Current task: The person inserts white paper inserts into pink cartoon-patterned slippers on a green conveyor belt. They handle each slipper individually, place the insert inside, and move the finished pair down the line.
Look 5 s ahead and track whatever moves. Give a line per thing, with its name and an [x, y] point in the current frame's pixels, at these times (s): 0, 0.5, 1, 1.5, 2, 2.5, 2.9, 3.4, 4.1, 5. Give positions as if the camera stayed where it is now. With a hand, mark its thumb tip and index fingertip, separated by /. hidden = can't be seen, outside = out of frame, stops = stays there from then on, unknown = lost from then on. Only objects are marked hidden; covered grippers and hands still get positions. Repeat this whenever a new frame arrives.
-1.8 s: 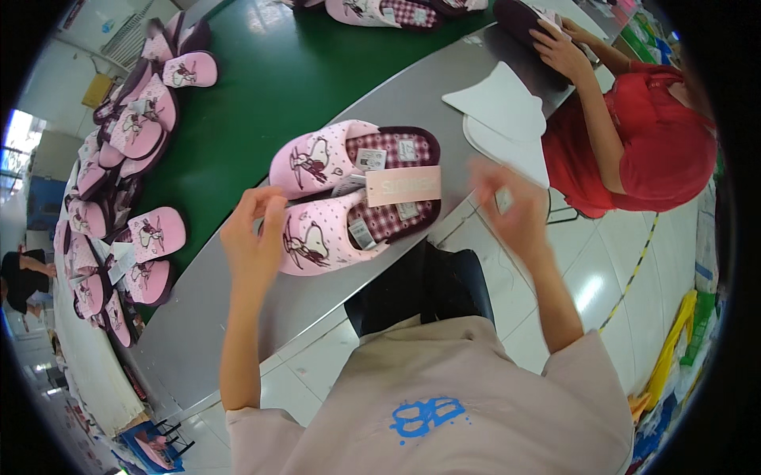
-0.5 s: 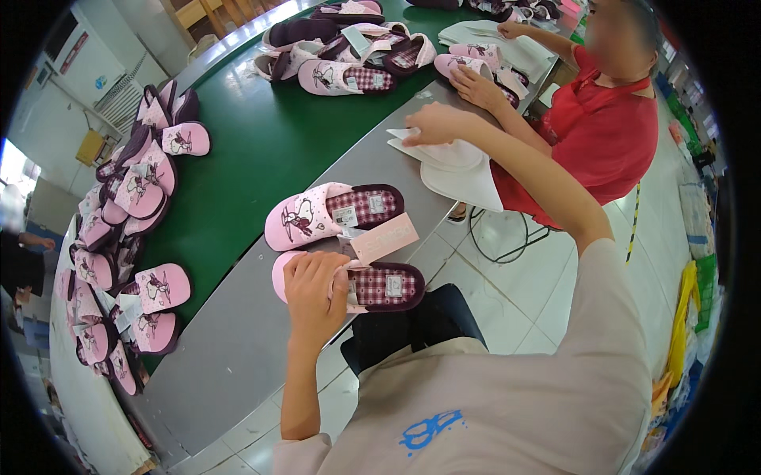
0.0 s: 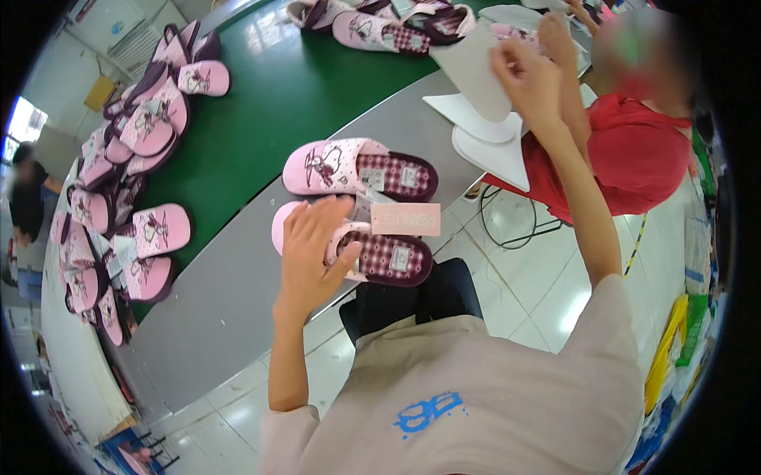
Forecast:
white paper insert: [472, 71] [357, 207] [399, 281] [377, 278] [398, 283] [396, 286] [411, 232] [389, 289] [421, 176] [452, 169]
left hand: [358, 242]/[344, 208] [358, 268]/[311, 212] [416, 330]/[345, 198] [350, 287]/[290, 220] [383, 295]/[322, 207] [380, 303]/[321, 217] [364, 272]/[348, 233] [347, 271]/[305, 204] [345, 182]/[332, 138] [376, 191]/[354, 178]
right hand: [491, 56]/[496, 57] [408, 270]/[396, 266] [437, 257]/[412, 258] [446, 315]/[434, 277] [434, 313]/[424, 272] [438, 307]/[429, 273] [439, 274]/[442, 234] [448, 251]/[443, 220] [445, 181]/[443, 163] [478, 173]/[473, 164]

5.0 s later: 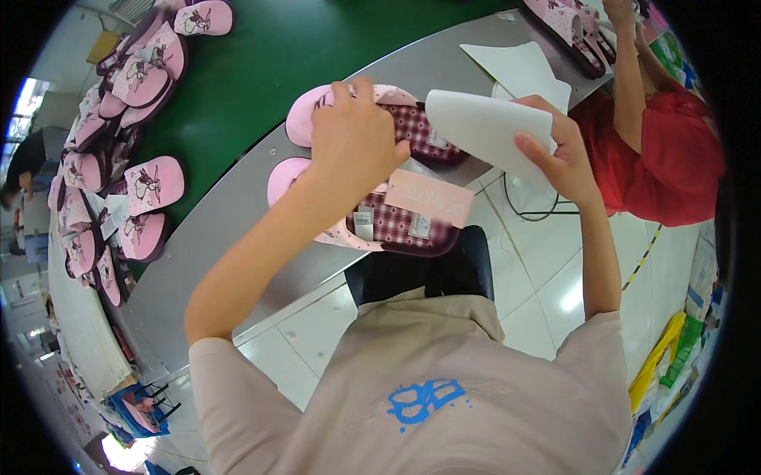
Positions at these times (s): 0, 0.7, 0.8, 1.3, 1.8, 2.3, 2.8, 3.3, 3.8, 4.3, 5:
white paper insert: [490, 131] [464, 148] [456, 147] [416, 136] [393, 116] [389, 113] [382, 109] [385, 108] hidden hidden hidden
pink cartoon slipper: [383, 119] [392, 125] [385, 123] [372, 126] [365, 123] [367, 122] [366, 118] [366, 118] [376, 121] [384, 111] [392, 138]
left hand: [392, 144]/[367, 127] [394, 161]/[388, 157] [385, 182]/[387, 175] [344, 160]/[351, 87] [355, 159]/[352, 84] [367, 160]/[355, 82] [361, 158]/[357, 87] [365, 155]/[356, 86] [366, 152]/[352, 89] [351, 122]/[328, 70] [343, 149]/[362, 118]
right hand: [516, 139]/[509, 127] [492, 160]/[488, 141] [482, 160]/[481, 141] [431, 153]/[435, 132] [400, 137]/[394, 119] [394, 130]/[385, 116] [388, 127]/[380, 112] [381, 133]/[374, 112] [402, 162]/[401, 157] [386, 140]/[381, 116] [366, 179]/[354, 159]

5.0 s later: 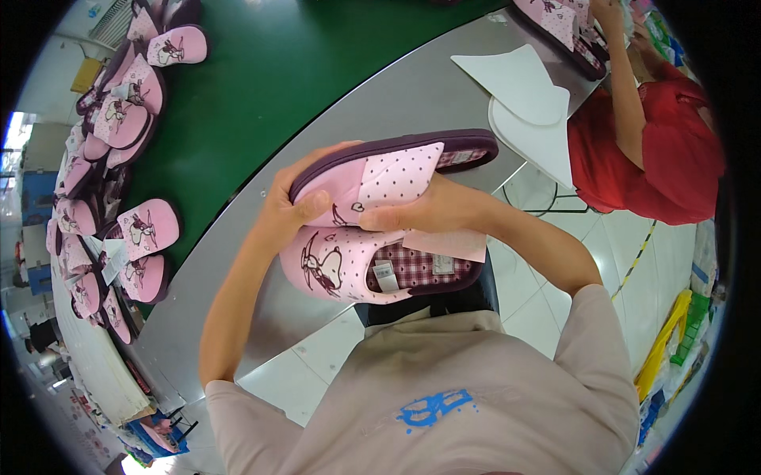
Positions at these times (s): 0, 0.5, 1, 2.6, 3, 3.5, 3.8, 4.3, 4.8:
pink cartoon slipper: [386, 176] [384, 181] [382, 169] [382, 181] [378, 173] [388, 173] [371, 162] [379, 168] [366, 147]
pink cartoon slipper: [378, 264] [378, 264] [378, 264] [378, 264] [378, 264] [378, 264] [378, 264] [346, 253] [297, 204]
left hand: [336, 197]/[352, 150] [326, 180]/[345, 148] [307, 144]/[329, 145] [340, 187]/[343, 154] [322, 166]/[330, 153] [310, 144]/[325, 146] [267, 174]/[259, 144] [366, 267]/[312, 219] [332, 252]/[286, 223]
right hand: [362, 224]/[348, 197] [378, 216]/[360, 190] [408, 182]/[412, 201] [371, 204]/[348, 190] [371, 194]/[355, 167] [390, 231]/[393, 206] [378, 193]/[383, 175] [418, 238]/[418, 196] [362, 219]/[367, 175]

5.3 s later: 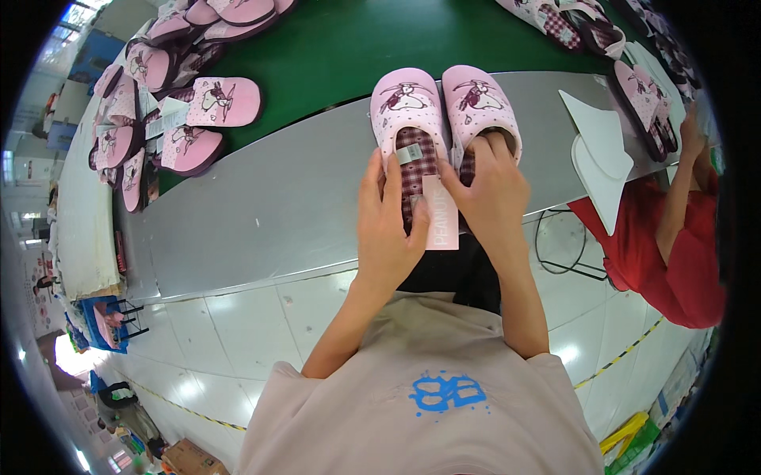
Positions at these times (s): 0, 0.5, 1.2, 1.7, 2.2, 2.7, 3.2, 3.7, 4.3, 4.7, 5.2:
pink cartoon slipper: [482, 122] [478, 118] [396, 111] [407, 109] [391, 121] [484, 130] [493, 136] [489, 137] [489, 136] [490, 134] [479, 130]
pink cartoon slipper: [410, 133] [403, 123] [306, 188] [324, 168] [311, 165] [401, 164] [414, 159] [414, 157] [414, 155] [414, 154] [432, 158]
left hand: [417, 201]/[395, 156] [396, 151]/[386, 142] [307, 209]/[296, 196] [318, 182]/[312, 176] [299, 174]/[294, 182] [378, 184]/[373, 181] [391, 185]/[385, 185] [394, 170]/[385, 177] [394, 170]/[386, 177] [388, 185]/[386, 178] [402, 224]/[401, 195]
right hand: [442, 161]/[468, 151] [439, 161]/[467, 144] [392, 140]/[392, 128] [399, 142]/[405, 133] [378, 160]/[382, 150] [473, 156]/[476, 153] [476, 161]/[486, 164] [476, 162]/[485, 163] [476, 163]/[486, 165] [479, 167]/[486, 166] [457, 159]/[477, 137]

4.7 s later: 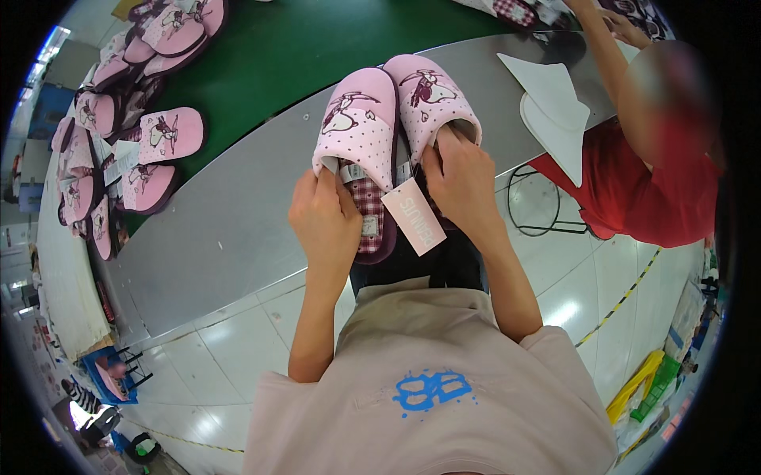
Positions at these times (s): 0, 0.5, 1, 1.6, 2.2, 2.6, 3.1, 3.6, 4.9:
pink cartoon slipper: [435, 113] [423, 111] hidden outside outside outside outside outside hidden
pink cartoon slipper: [358, 148] [372, 148] hidden outside outside outside outside outside hidden
pink cartoon slipper: [165, 135] [165, 135] [165, 135] [165, 135] [171, 137] [183, 137] [356, 114] [370, 209] [347, 150]
pink cartoon slipper: [145, 188] [145, 188] [145, 188] [145, 188] [145, 188] [145, 188] [246, 106] [317, 108] [407, 106]
left hand: [338, 183]/[335, 178] [356, 220]/[349, 192] [274, 245]/[259, 225] [281, 243]/[264, 224] [174, 136]/[149, 135] [184, 116]/[175, 126] [381, 146]/[347, 144] [385, 251]/[401, 221] [394, 200]/[391, 146]
right hand: [425, 147]/[433, 145] [401, 144]/[418, 118] unknown

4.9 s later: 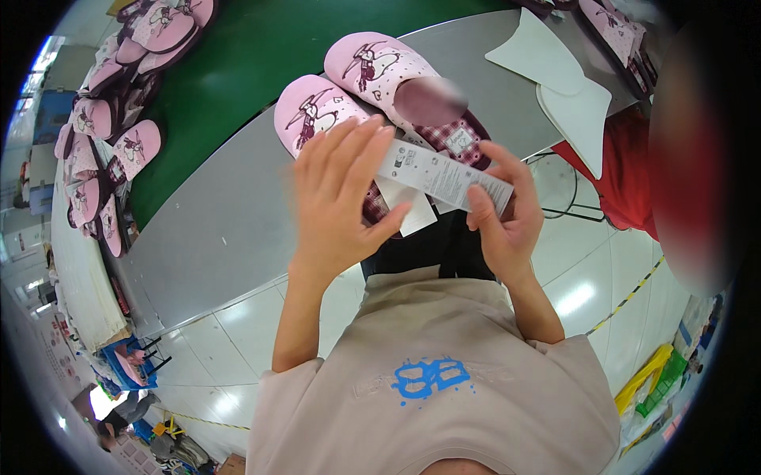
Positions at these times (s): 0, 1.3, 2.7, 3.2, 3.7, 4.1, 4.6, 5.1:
left hand: [397, 191]/[389, 135] [372, 160]/[367, 142] [429, 217]/[395, 148] [448, 217]/[460, 170] [425, 215]/[424, 156] [444, 236]/[452, 191] [436, 239]/[443, 197] [448, 239]/[436, 183]
right hand: [473, 189]/[484, 146] [482, 167]/[467, 154] [510, 164]/[510, 145] [502, 207]/[502, 157] [478, 203]/[471, 186] [466, 206]/[464, 193] [436, 137]/[428, 111] [433, 141]/[442, 124]

